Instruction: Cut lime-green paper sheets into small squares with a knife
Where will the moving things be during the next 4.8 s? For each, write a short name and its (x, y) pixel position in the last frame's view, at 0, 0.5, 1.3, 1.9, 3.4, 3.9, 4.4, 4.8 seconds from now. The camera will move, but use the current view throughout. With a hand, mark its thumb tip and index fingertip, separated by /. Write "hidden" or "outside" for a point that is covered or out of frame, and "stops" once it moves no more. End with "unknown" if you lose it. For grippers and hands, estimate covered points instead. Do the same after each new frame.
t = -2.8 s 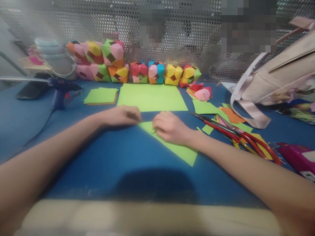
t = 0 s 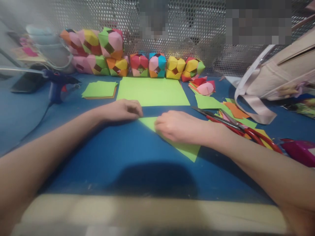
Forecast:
folded lime-green paper sheet: (181, 144) (181, 143) (177, 136) (173, 138) (180, 133) (180, 133) (172, 121) (172, 130)
left hand: (138, 118)/(140, 119) (144, 118)/(141, 119) (141, 117)/(142, 120) (145, 115)/(137, 120) (144, 207)/(140, 208) unknown
right hand: (160, 131)/(164, 135) (161, 129)/(162, 133) (177, 123)/(177, 129) (157, 119)/(160, 117) outside (128, 198)/(116, 191) (189, 119)/(177, 117) (183, 131)/(176, 121)

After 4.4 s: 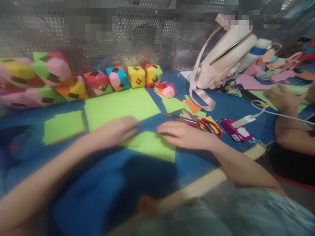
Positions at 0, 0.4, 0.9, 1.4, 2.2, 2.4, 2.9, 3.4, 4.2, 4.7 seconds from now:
folded lime-green paper sheet: (152, 145) (154, 145) (144, 109) (153, 105) (150, 130) (145, 123) (147, 119) (146, 119) (147, 120) (147, 122)
left hand: (137, 130)/(140, 129) (140, 136)/(147, 129) (133, 116)/(130, 114) unknown
right hand: (163, 135)/(155, 134) (163, 141)/(155, 133) (166, 110)/(170, 95) (157, 123)/(158, 127) (156, 135)/(158, 138) (155, 132)/(159, 136) (156, 133)/(163, 136) (157, 132)/(162, 136) (157, 132)/(161, 136) (153, 135)/(152, 139)

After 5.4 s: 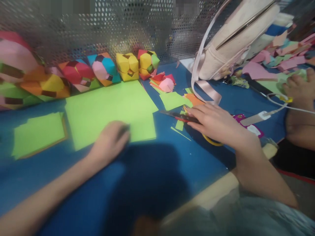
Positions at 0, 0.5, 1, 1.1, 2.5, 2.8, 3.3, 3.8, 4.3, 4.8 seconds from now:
folded lime-green paper sheet: (141, 128) (142, 127) (143, 127) (143, 127) (149, 139) stops
red and black utility knife: (184, 118) (178, 119) (173, 119) (173, 121) (181, 146) (180, 149) (178, 153) (176, 157) (173, 161) (165, 161)
left hand: (128, 133)/(128, 131) (140, 126)/(137, 110) (136, 120)/(136, 107) (135, 120)/(136, 107) (151, 139)/(157, 133) stops
right hand: (187, 122)/(184, 114) (183, 121)/(183, 121) (179, 123)/(179, 122) (178, 125)/(178, 123) (188, 153)/(180, 145) (188, 156)/(180, 150) (185, 162)/(179, 155) (184, 167)/(179, 157) (179, 171)/(175, 162) (172, 171)/(168, 163)

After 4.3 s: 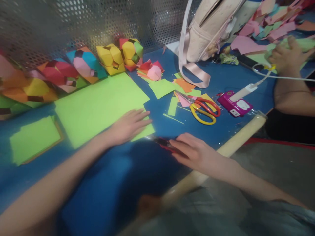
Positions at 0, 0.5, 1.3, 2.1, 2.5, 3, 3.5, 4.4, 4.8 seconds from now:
folded lime-green paper sheet: (144, 130) (143, 130) (143, 127) (134, 128) (126, 133) (120, 134) (129, 133) (128, 136) (122, 138)
red and black utility knife: (167, 145) (160, 146) (173, 111) (181, 110) stops
small lime-green paper piece: hidden hidden hidden hidden hidden (139, 125) (145, 117) (141, 116) (133, 117)
left hand: (144, 129)/(151, 121) (144, 129)/(151, 121) (143, 126)/(147, 117) (136, 114)/(134, 106) (128, 108)/(132, 112) (127, 105)/(130, 110) (135, 112)/(131, 105) (136, 111)/(130, 108) (129, 108)/(123, 109)
right hand: (173, 152)/(170, 145) (167, 153)/(163, 147) (178, 118)/(174, 114) (150, 124)/(142, 123) (140, 126)/(132, 121) (143, 118)/(139, 123) (147, 113)/(138, 106) (139, 120)/(137, 121) (143, 129)/(151, 133)

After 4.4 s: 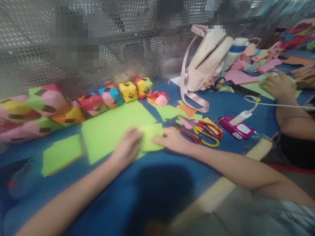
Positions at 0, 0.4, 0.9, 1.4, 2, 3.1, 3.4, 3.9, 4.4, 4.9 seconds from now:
small lime-green paper piece: (151, 137) (145, 138) (150, 142) (167, 113) stops
left hand: (148, 133)/(142, 130) (143, 130)/(137, 130) (143, 132)/(139, 132) (142, 130)/(138, 130) (146, 140)/(144, 132) (145, 141)/(145, 136) (145, 141)/(144, 137) (143, 142)/(145, 138) (141, 142)/(145, 141) (143, 142)/(144, 144)
right hand: (150, 140)/(147, 141) (152, 149)/(159, 152) (153, 141)/(154, 143) (170, 112)/(169, 104) (169, 116)/(168, 114) (159, 132)/(155, 132) (153, 150)/(150, 152) (151, 160)/(149, 161) (152, 161)/(150, 163) (152, 161)/(148, 161)

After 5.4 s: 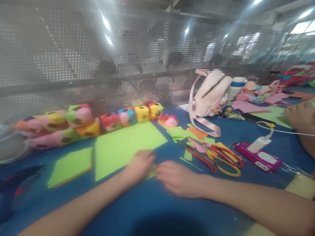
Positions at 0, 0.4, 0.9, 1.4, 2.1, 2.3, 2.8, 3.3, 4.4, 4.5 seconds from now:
folded lime-green paper sheet: (151, 172) (151, 171) (147, 170) (144, 167) (143, 170) (143, 169) (144, 170) (144, 170) (149, 155) (151, 155)
left hand: (152, 161)/(153, 162) (150, 160)/(153, 162) (145, 153)/(153, 153) (140, 147)/(144, 144) (144, 161)/(142, 155) (145, 161)/(142, 153) (143, 160)/(143, 153) (147, 160)/(146, 152) (142, 149)/(141, 138) (143, 149)/(142, 139)
right hand: (162, 183)/(156, 183) (161, 183)/(156, 182) (162, 178)/(156, 175) (152, 171)/(150, 167) (151, 174)/(150, 164) (149, 181)/(149, 160) (150, 178)/(151, 158) (151, 180)/(146, 163) (158, 155)/(157, 143) (158, 155)/(158, 151)

